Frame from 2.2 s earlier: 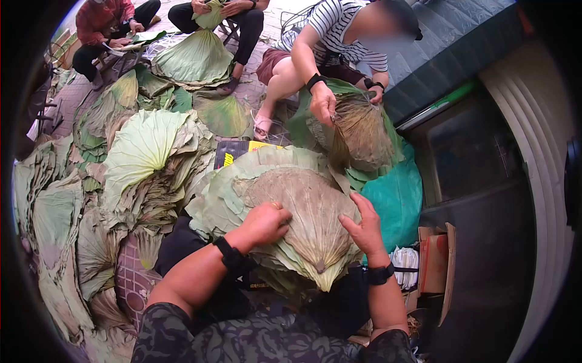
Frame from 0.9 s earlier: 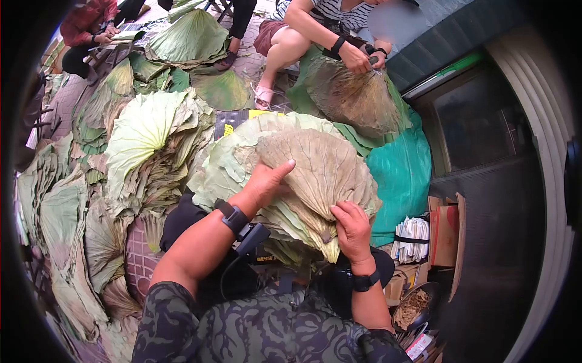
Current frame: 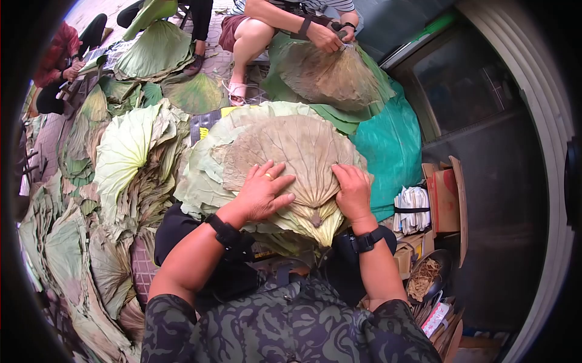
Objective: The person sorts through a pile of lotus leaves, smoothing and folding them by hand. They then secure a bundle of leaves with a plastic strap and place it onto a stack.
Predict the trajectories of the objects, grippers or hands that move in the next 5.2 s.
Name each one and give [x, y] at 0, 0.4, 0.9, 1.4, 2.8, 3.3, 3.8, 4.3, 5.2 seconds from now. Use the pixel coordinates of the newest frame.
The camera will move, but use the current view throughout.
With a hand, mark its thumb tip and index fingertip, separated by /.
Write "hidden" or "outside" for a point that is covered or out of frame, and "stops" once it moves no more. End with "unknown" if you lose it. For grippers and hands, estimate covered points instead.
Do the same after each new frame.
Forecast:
brown dried lotus leaf: [294, 163] [296, 164] [274, 152] [274, 152] [274, 152] hidden hidden hidden hidden
brown dried lotus leaf with dark base: [329, 77] [329, 77] [329, 77] [329, 77] [300, 148] [289, 139] [292, 157] [287, 157] [308, 163]
thin white plastic strap: hidden hidden hidden hidden [298, 204] [312, 195] [310, 200] [293, 205] [294, 210]
left hand: [293, 200]/[291, 177] [292, 201]/[292, 181] [281, 191]/[274, 167] [279, 191]/[273, 165] [282, 156]/[266, 140] [263, 155]/[266, 156] [266, 167]/[262, 174] [290, 215]/[284, 223] [284, 202]/[286, 200]
right hand: [341, 183]/[335, 168] [360, 187]/[356, 176] [312, 193]/[314, 172] [320, 186]/[324, 162] [317, 203]/[310, 194] [331, 189]/[320, 178] [310, 208]/[305, 185] [303, 209]/[304, 184] [313, 203]/[312, 198]

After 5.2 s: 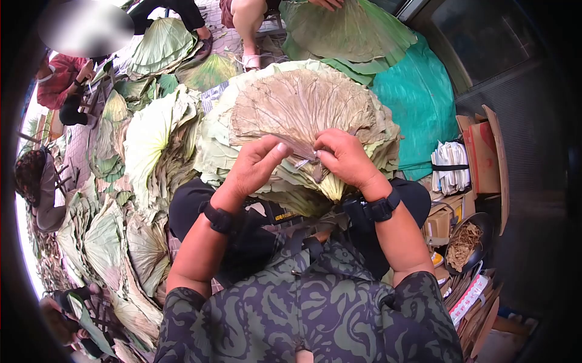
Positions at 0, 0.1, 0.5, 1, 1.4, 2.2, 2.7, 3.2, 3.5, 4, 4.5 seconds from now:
thin white plastic strap: [303, 163] [303, 163] [303, 163] [292, 170] [299, 176] [310, 194] [312, 171] [321, 142] [288, 131] [296, 127] [299, 130]
left hand: [286, 153]/[289, 152] [284, 149]/[290, 141] [293, 149]/[297, 143] [298, 146]/[296, 142] [291, 135]/[297, 128] [310, 146]/[314, 131] [310, 148]/[316, 135] [315, 153]/[321, 137] [324, 158]/[325, 144] [322, 146]/[320, 145] [318, 149]/[312, 145]
right hand: [322, 153]/[320, 148] [322, 150]/[321, 147] [321, 151]/[317, 145] [330, 147]/[330, 144] [336, 140]/[332, 130] [316, 163]/[313, 160] [331, 206]/[334, 202] [357, 124]/[352, 117] [304, 119]/[297, 114] [333, 114]/[331, 99] [327, 150]/[326, 146]

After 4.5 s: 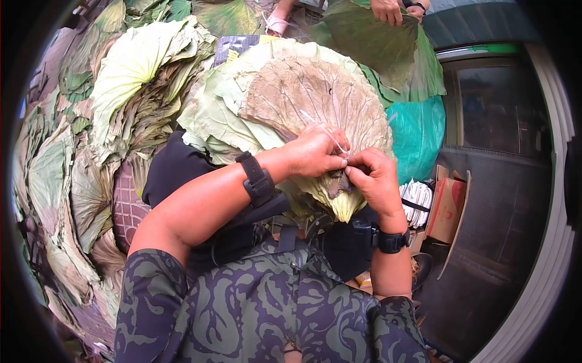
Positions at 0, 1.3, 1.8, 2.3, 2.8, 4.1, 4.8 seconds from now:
thin white plastic strap: [331, 136] [376, 167] [350, 155] [381, 166] [423, 213] hidden hidden
pale tan lotus leaf: [373, 43] [373, 43] [373, 43] [373, 43] [373, 43] [382, 68] [331, 110]
left hand: [342, 164]/[337, 157] [342, 166]/[340, 159] [344, 137]/[337, 135] [347, 150]/[346, 141] [340, 165]/[346, 149] [308, 75]/[322, 92] [296, 106]/[293, 98]
right hand: [350, 169]/[350, 165] [361, 158]/[362, 156] [356, 164]/[356, 164] [416, 176]/[418, 175] [426, 212]/[426, 212] [397, 99]/[397, 79] [368, 177]/[358, 157]

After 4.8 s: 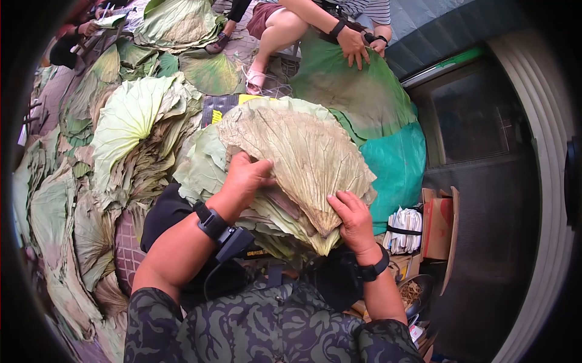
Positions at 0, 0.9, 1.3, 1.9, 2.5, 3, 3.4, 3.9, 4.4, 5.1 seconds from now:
green lotus leaf with pinkish patch: [353, 91] [353, 91] [353, 91] [353, 91] [345, 97] [296, 108] [299, 157] [348, 182] [358, 186] [349, 178]
left hand: [272, 161]/[269, 153] [294, 198]/[294, 177] [290, 192]/[287, 167] [284, 177]/[285, 158] [285, 178]/[287, 160] [289, 171]/[287, 154] [249, 166]/[244, 150] [211, 182]/[202, 161] [322, 217]/[328, 199] [319, 217]/[329, 202]
right hand: [344, 213]/[331, 197] [354, 224]/[344, 202] [312, 212]/[316, 186] [338, 143]/[362, 113] [357, 98]/[359, 89] [362, 201]/[360, 187] [348, 216]/[345, 204] [349, 215]/[349, 207] [339, 230]/[348, 217] [336, 226]/[345, 226]

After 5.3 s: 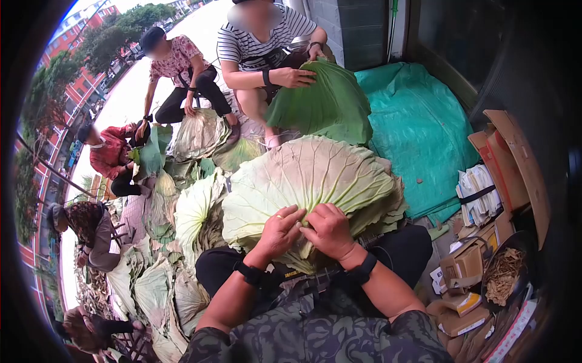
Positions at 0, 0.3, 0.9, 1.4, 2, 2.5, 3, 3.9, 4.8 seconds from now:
green lotus leaf with pinkish patch: [305, 180] [309, 179] [292, 194] [292, 194] [292, 194] hidden hidden hidden hidden
light green lotus leaf: [322, 104] [322, 104] [323, 154] [318, 152] [309, 173] [296, 184] [302, 184] [302, 189] [302, 189]
left hand: [299, 226]/[303, 211] [293, 209]/[293, 199] [274, 115]/[272, 120] [288, 152]/[288, 147] [262, 181]/[271, 179] [255, 224]/[257, 224] [267, 228]/[267, 233] [291, 239]/[282, 214] [284, 235]/[282, 217]
right hand: [306, 229]/[312, 222] [347, 202]/[348, 197] [375, 183]/[371, 184] [362, 191]/[373, 173] [341, 206]/[323, 195] [347, 199]/[336, 194] [364, 197]/[352, 190] [312, 210]/[311, 194] [268, 147]/[272, 117]

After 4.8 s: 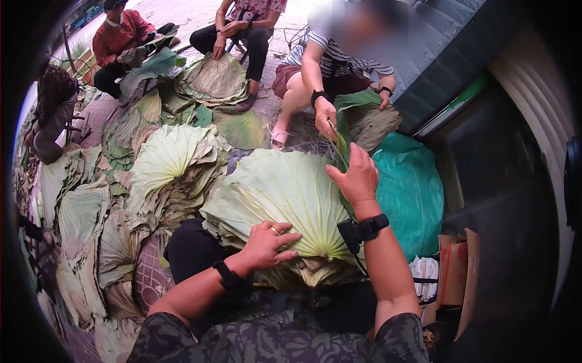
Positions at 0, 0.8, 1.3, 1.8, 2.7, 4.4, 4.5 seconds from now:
light green lotus leaf: [344, 150] [324, 190] [308, 201] [297, 200] stops
left hand: [295, 256]/[299, 236] [285, 198]/[275, 194] [266, 208]/[265, 204] [273, 218]/[261, 190] unknown
right hand: [330, 167]/[352, 145] [341, 232]/[335, 223] [361, 239]/[355, 230] [368, 241]/[370, 227] [333, 242]/[336, 226] [335, 242]/[337, 227] unknown

